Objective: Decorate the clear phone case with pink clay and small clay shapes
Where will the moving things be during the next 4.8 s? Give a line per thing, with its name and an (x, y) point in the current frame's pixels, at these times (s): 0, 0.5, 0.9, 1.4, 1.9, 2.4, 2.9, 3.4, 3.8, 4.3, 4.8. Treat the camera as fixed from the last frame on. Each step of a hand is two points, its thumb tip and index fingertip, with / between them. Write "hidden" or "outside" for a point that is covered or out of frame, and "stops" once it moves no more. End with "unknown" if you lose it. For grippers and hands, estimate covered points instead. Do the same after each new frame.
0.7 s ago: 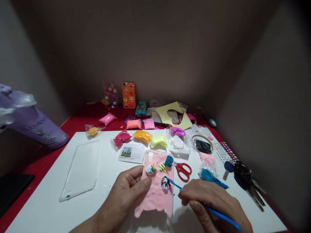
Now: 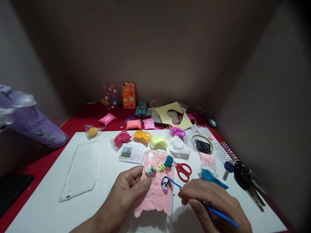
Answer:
clear phone case with pink clay: (155, 193) (154, 192) (155, 193) (153, 186) (151, 185) (152, 182) stops
blue plastic sculpting tool: (200, 201) (200, 203) (202, 208) (201, 175) (194, 169) (191, 169) (187, 183) (191, 182) (186, 168) (175, 165) (175, 165)
left hand: (157, 179)/(163, 172) (156, 177)/(163, 170) (156, 177)/(163, 171) (152, 172)/(158, 166) (152, 169)/(152, 154) (149, 172)/(149, 161) (161, 190)/(160, 189) (154, 178)/(155, 189) (156, 181)/(155, 191) (158, 179)/(157, 198) (161, 184)/(159, 205)
right hand: (194, 199)/(185, 198) (195, 203)/(187, 200) (193, 206)/(184, 203) (195, 173)/(187, 173) (194, 160)/(185, 164) (192, 160)/(184, 165) (181, 178)/(176, 183) (184, 175)/(178, 181) (187, 167)/(175, 163) (175, 187)/(169, 188) (167, 197)/(160, 202)

